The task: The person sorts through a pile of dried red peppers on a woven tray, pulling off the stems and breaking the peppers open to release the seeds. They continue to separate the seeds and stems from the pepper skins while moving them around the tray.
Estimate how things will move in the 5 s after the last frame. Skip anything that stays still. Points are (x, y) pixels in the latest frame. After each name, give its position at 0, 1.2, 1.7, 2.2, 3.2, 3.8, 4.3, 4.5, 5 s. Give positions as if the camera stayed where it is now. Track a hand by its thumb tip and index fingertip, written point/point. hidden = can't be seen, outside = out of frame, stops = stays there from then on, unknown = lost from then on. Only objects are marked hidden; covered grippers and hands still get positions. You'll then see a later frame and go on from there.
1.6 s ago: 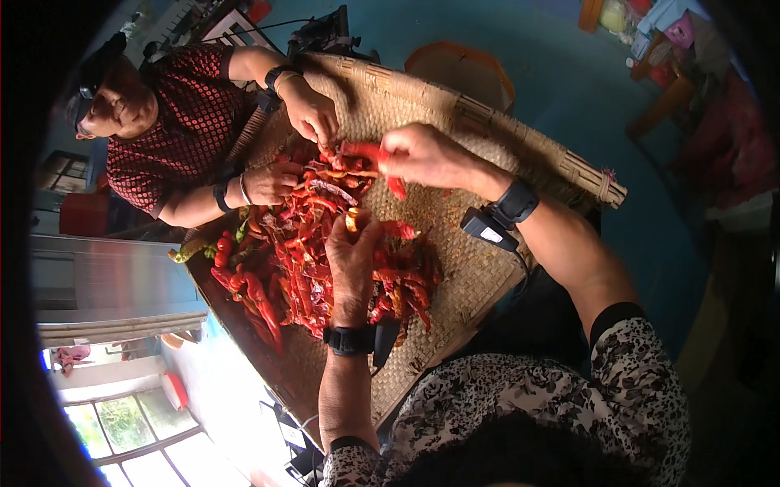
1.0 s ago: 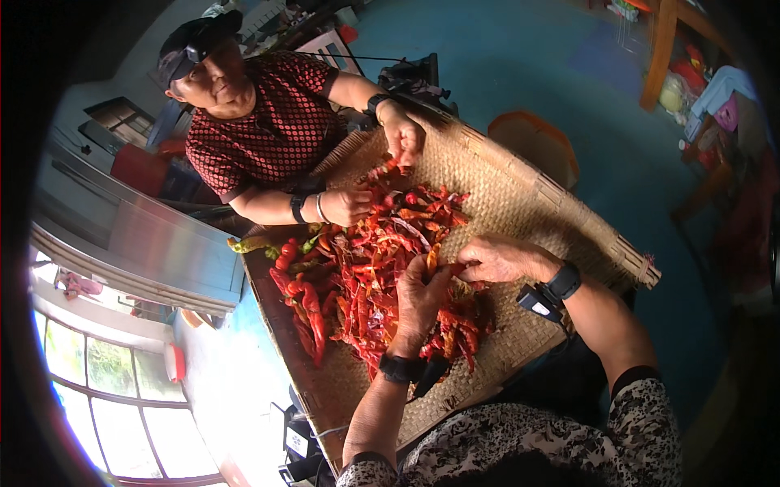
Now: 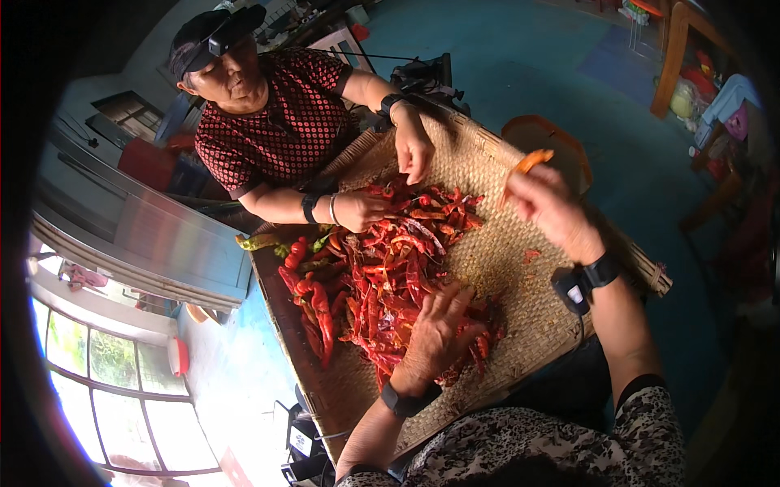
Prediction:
left hand: (480, 322)/(467, 281) (444, 280)/(437, 258) (427, 307)/(428, 297) (451, 304)/(451, 295) (442, 280)/(446, 278) (448, 280)/(447, 269) (454, 322)/(452, 310) (445, 313)/(445, 307) (462, 339)/(447, 315)
right hand: (513, 175)/(510, 187) (463, 265)/(469, 270) (469, 246)/(461, 238) (468, 299)/(449, 286) (464, 250)/(456, 231) (463, 267)/(474, 266) (469, 249)/(461, 235) (467, 297)/(449, 286) (479, 304)/(472, 296)

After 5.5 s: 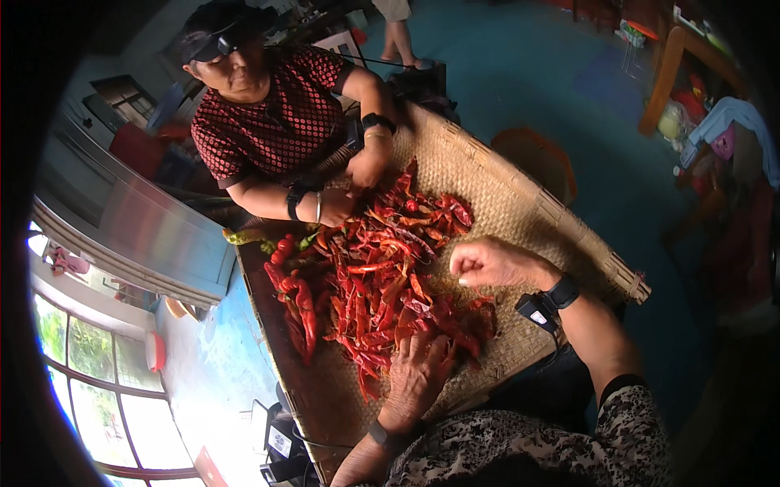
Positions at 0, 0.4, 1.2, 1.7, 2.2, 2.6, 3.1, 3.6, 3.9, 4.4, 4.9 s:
dried red pepper: hidden hidden hidden hidden hidden (434, 309) (512, 165) hidden hidden hidden hidden
thin orange dried pepper: hidden hidden hidden hidden (441, 301) (406, 301) (413, 293) (437, 292) (456, 239) hidden hidden
left hand: (450, 356)/(443, 331) (426, 359)/(434, 343) (417, 319)/(407, 292) (449, 349)/(448, 323) (430, 306)/(433, 300) (412, 303)/(416, 299) (411, 308)/(424, 306) (433, 301)/(450, 312) (425, 298)/(449, 301) (374, 295)/(407, 293) (359, 312)/(376, 293)
right hand: (462, 279)/(461, 274) (544, 158)/(547, 147) (440, 307)/(440, 304) (481, 207)/(469, 206) (451, 315)/(434, 296) (437, 315)/(435, 306) (521, 163)/(509, 172) (440, 301)/(438, 297) (463, 230)/(461, 239) (440, 342)/(427, 334) (444, 324)/(444, 323)

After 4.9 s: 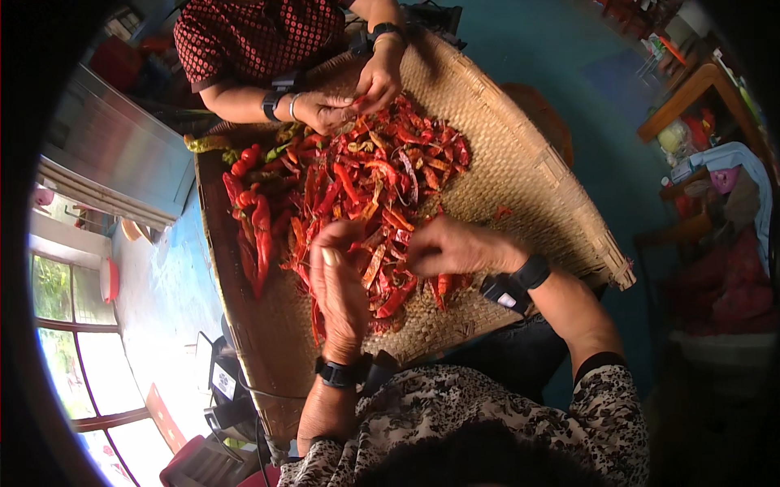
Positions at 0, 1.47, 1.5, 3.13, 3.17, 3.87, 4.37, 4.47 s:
broad orange dried pepper: hidden hidden hidden (404, 225) (406, 212) (390, 212) stops
mottled orange dried pepper: hidden hidden hidden hidden hidden hidden (494, 112) (531, 91)
left hand: (324, 241)/(346, 222) (370, 265)/(380, 247) (380, 261)/(391, 243) (395, 263)/(388, 241) (391, 257)/(384, 237) (375, 269)/(374, 264) (365, 253)/(368, 247) (373, 249)/(375, 241)
right hand: (417, 269)/(416, 268) (509, 129)/(495, 126) (492, 140)/(480, 136) (423, 257)/(432, 257) (431, 234)/(440, 237) (418, 229)/(418, 215) (530, 122)/(522, 117) (548, 116)/(546, 105)

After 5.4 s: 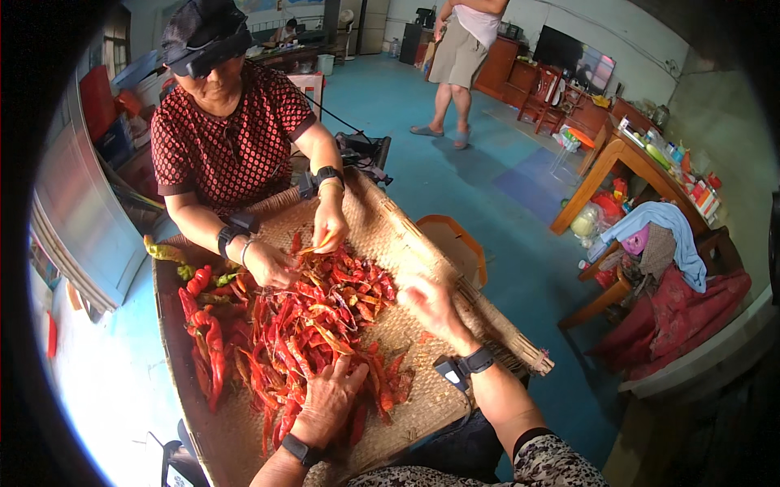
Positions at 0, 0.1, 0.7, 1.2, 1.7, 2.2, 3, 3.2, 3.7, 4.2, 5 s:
dried red pepper: hidden hidden (354, 369) (382, 297) hidden hidden hidden hidden hidden hidden hidden
broad dried red pepper: hidden hidden hidden hidden hidden hidden (342, 392) (341, 381) (409, 289) hidden hidden
left hand: (346, 386)/(362, 364) (346, 382)/(358, 365) (340, 366)/(341, 358) (328, 382)/(328, 373) (337, 385)/(336, 377) (328, 372)/(327, 366) (309, 374)/(313, 364) (311, 365)/(319, 355) (357, 362)/(351, 347) (342, 382)/(345, 364) (334, 390)/(332, 384)
right hand: (399, 292)/(397, 275) (380, 322)/(375, 309) (357, 374)/(342, 358) (392, 307)/(387, 316) (444, 259)/(438, 255) (381, 336)/(371, 319) (448, 258)/(439, 260) (399, 305)/(387, 301) (421, 285)/(414, 288) (370, 357)/(355, 340) (379, 341)/(383, 343)

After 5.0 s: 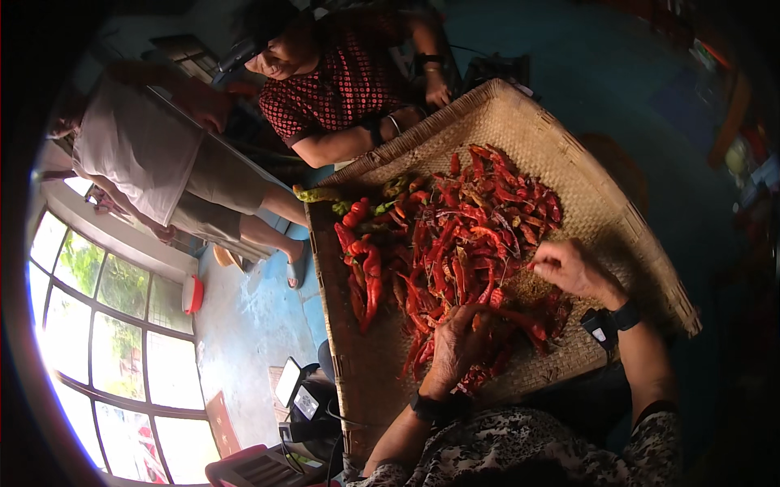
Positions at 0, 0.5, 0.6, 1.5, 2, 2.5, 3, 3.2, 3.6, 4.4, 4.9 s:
orange-red dried pepper: hidden (443, 298) (450, 296) (470, 315) (514, 268) hidden hidden hidden hidden hidden hidden
left hand: (487, 314)/(485, 307) (471, 292)/(477, 291) (475, 290)/(482, 288) (492, 296)/(495, 292) (503, 292)/(501, 280) (507, 302)/(523, 289) (505, 300)/(511, 291) (483, 284)/(483, 275) (484, 294)/(479, 282) (499, 298)/(500, 279) (532, 303)/(532, 279)
right hand: (539, 264)/(542, 266) (554, 224)/(539, 209) (518, 279)/(506, 249) (510, 277)/(507, 272) (512, 285)/(514, 281) (580, 197)/(567, 197) (522, 310)/(536, 292) (537, 280)/(541, 282) (573, 203)/(559, 190) (547, 237)/(545, 244) (556, 220)/(544, 212)

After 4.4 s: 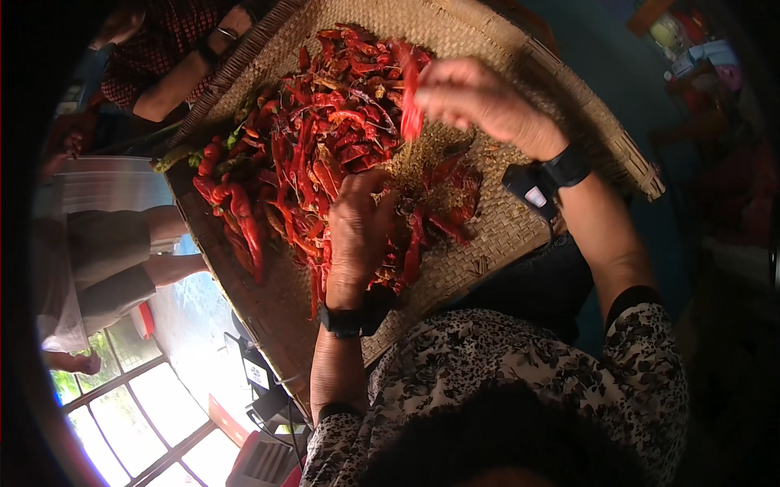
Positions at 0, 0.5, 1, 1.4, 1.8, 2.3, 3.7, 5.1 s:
small dried red pepper: hidden hidden hidden (386, 150) (436, 45) hidden hidden hidden
left hand: (389, 191)/(383, 168) (433, 187)/(424, 157) (447, 179)/(445, 164) (403, 150)/(391, 133) (424, 208)/(420, 171) (408, 210)/(406, 200) (327, 191)/(311, 179) (383, 193)/(362, 168)
right hand: (421, 98)/(424, 109) (429, 75)/(413, 72) (427, 77)/(415, 79) (395, 153)/(392, 126) (453, 46)/(437, 52) (407, 132)/(400, 129) (458, 40)/(447, 54) (404, 140)/(422, 151)

